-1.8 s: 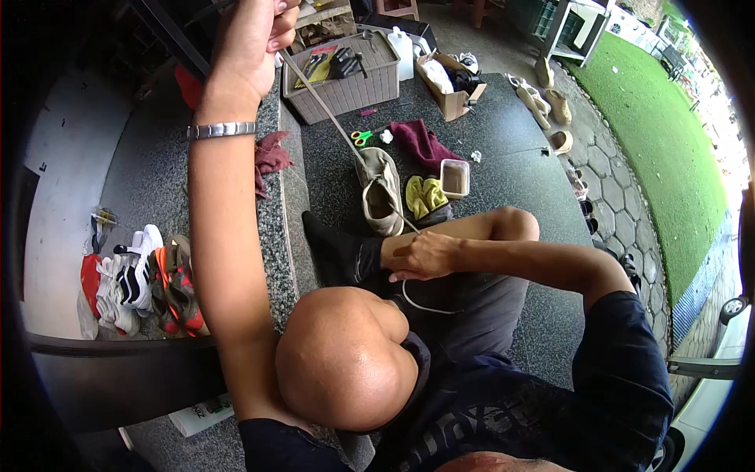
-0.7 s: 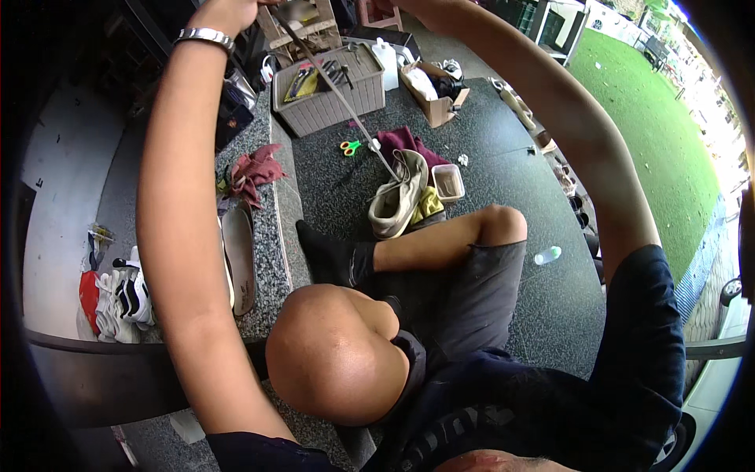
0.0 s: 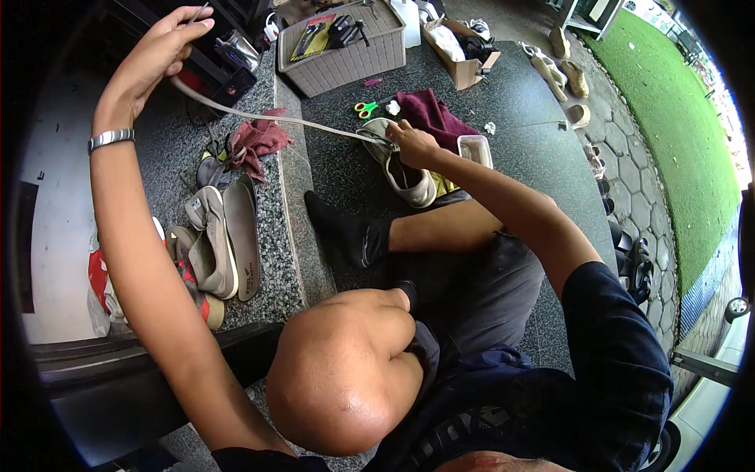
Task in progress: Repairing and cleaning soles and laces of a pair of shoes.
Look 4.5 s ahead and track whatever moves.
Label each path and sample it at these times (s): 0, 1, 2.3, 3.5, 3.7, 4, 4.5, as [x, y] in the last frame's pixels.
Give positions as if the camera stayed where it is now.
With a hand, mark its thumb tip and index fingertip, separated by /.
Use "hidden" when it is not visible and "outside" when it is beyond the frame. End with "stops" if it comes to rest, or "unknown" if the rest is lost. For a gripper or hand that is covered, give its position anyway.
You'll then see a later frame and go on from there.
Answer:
beige sneaker: [399, 163] [399, 162] [391, 162] [378, 148] [382, 184] [384, 198] [388, 203]
beige shoelace: [289, 120] [285, 92] [314, 157] [319, 156] [330, 159] [342, 172] [347, 172]
left hand: [208, 14]/[209, 22] [112, 34]/[119, 19] [191, 61]/[178, 54] [392, 187]/[390, 171] [387, 200]/[388, 192] [405, 213]/[399, 210] [399, 216]/[394, 216]
right hand: [400, 148]/[390, 137] [400, 169]/[399, 167] [388, 56]/[397, 54] [391, 125]/[390, 140] [385, 146]/[387, 161] [393, 152]/[396, 166] [405, 142]/[406, 152]

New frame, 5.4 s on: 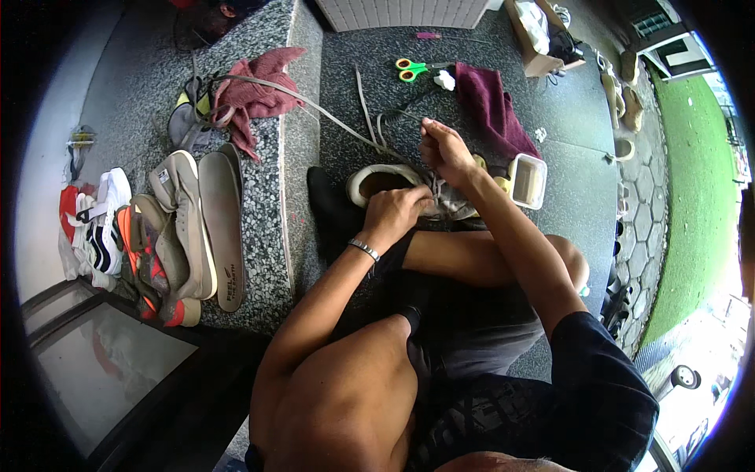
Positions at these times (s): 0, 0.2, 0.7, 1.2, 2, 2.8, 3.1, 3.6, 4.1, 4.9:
beige sneaker: [407, 192] [414, 196] [409, 194] [410, 194] [415, 198] [419, 195] [423, 194] [421, 198] [419, 198] [382, 216]
beige shoelace: [377, 146] [377, 143] [374, 139] [377, 140] [400, 159] [387, 152] [387, 152] [387, 152] [399, 162] [383, 199]
left hand: [433, 201]/[429, 197] [432, 208]/[433, 205] [437, 210]/[428, 206] [438, 214]/[430, 208] [426, 205]/[421, 204] [426, 205]/[425, 194] [411, 199]/[420, 191] [401, 196]/[401, 195] [407, 198]/[405, 193] [355, 200]/[369, 194]
right hand: [426, 120]/[426, 133] [421, 124]/[422, 137] [420, 120]/[422, 133] [432, 117]/[432, 128] [456, 185]/[453, 180] [432, 224]/[429, 207] [427, 224]/[426, 208] [430, 226]/[432, 220] [430, 225]/[430, 212] [399, 254]/[407, 237]

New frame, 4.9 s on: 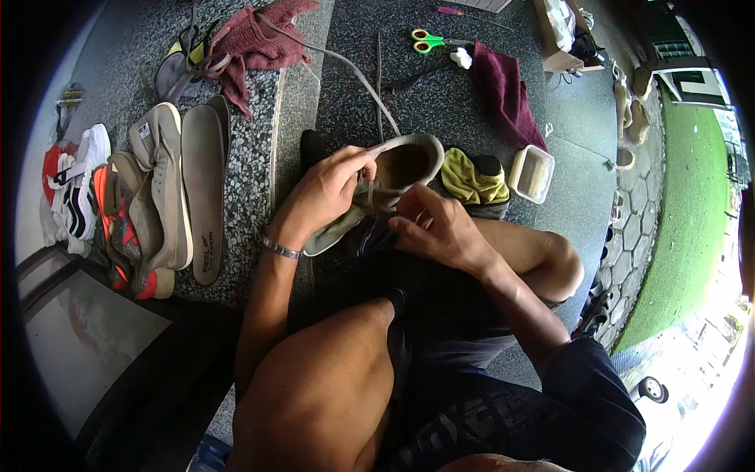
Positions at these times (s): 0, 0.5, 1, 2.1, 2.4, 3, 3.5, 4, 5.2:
beige sneaker: [377, 189] [372, 182] [368, 184] [384, 168] [387, 184] [404, 189] [408, 199] [417, 210] [397, 182]
beige shoelace: [380, 171] [379, 181] [373, 183] [374, 189] [378, 208] [385, 214] [393, 219] [401, 231] [469, 152]
left hand: [350, 168]/[367, 164] [341, 166]/[355, 145] [338, 166]/[356, 148] [358, 193]/[359, 165] [364, 199]/[370, 179] [373, 207]/[382, 179] [383, 215]/[386, 187] [376, 217]/[394, 196] [399, 176]/[390, 164]
right hand: [393, 232]/[402, 214] [394, 199]/[396, 186] [400, 176]/[418, 166] [381, 187]/[385, 183] [405, 240]/[383, 207] [407, 230]/[399, 227] [406, 230]/[417, 254] [416, 241]/[432, 273] [499, 206]/[510, 194]

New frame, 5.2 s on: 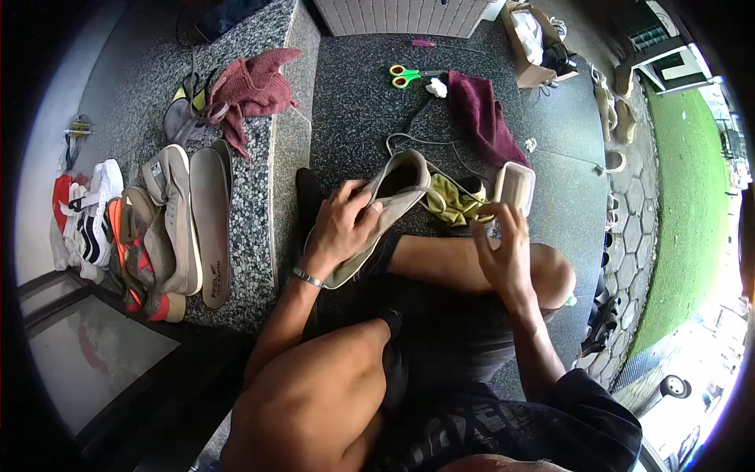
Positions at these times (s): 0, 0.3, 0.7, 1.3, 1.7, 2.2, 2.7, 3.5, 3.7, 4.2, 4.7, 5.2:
beige sneaker: [380, 212] [377, 198] [360, 185] stops
beige shoelace: [442, 177] [348, 195] [328, 181] [242, 186] [199, 141] [258, 119] [205, 152] [226, 119] [227, 119] [326, 66] [311, 125] [338, 120]
left hand: [381, 207]/[373, 197] [326, 174]/[348, 176] [239, 166]/[264, 164] unknown
right hand: [475, 224]/[485, 211] [434, 188]/[419, 199] [414, 155]/[400, 155] [472, 59]/[446, 54] unknown

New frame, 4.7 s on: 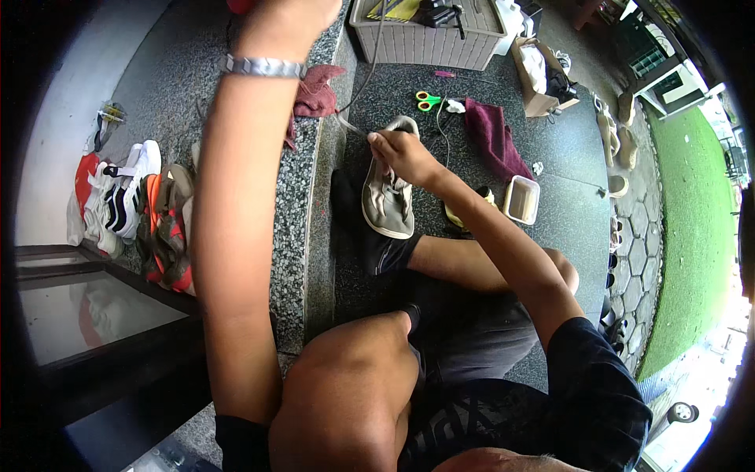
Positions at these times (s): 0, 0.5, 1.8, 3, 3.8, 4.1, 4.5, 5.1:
beige sneaker: [389, 183] [392, 181] [405, 167] stops
beige shoelace: [354, 127] [376, 128] [383, 135] [384, 80] [388, 62] [385, 52] [356, 71] [464, 152]
right hand: [366, 135]/[375, 150] [391, 125]/[394, 119] [453, 148]/[464, 154] unknown

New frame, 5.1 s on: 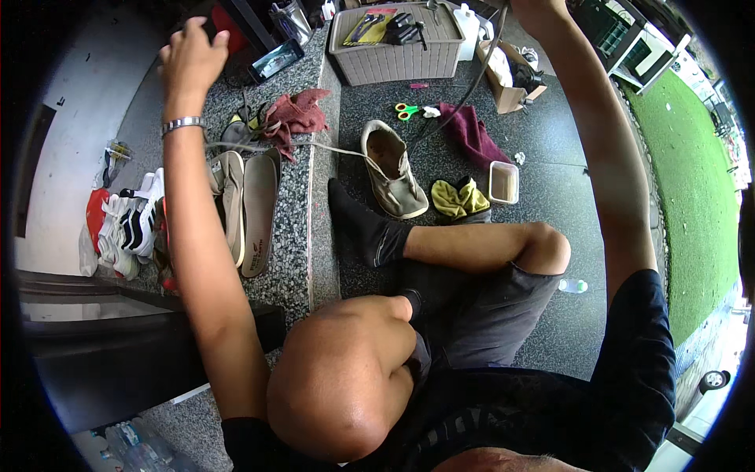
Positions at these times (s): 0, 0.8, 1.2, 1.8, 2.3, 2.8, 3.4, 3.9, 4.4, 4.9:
beige sneaker: [393, 171] [393, 171] [393, 171] [393, 171] [393, 171] [407, 155] [467, 219] [420, 257] [410, 213] [355, 204]
beige shoelace: [419, 137] [385, 103] [366, 134] [353, 143] [367, 153] [369, 130] [482, 219] [424, 221] [413, 200] [365, 188]
left hand: [221, 30]/[198, 18] [427, 151]/[433, 138] [353, 74]/[369, 82] [311, 108]/[324, 108] [326, 117]/[339, 125] [297, 97]/[322, 102] [476, 251]/[463, 185] [393, 165]/[386, 142] [393, 211]/[389, 199] [348, 212]/[322, 178]
right hand: outside outside [347, 92]/[347, 108] [392, 150]/[395, 152] [402, 142]/[403, 146] [428, 153]/[419, 161] [503, 230]/[476, 214] [445, 226]/[407, 231] [433, 208]/[403, 210] [432, 168]/[420, 154]

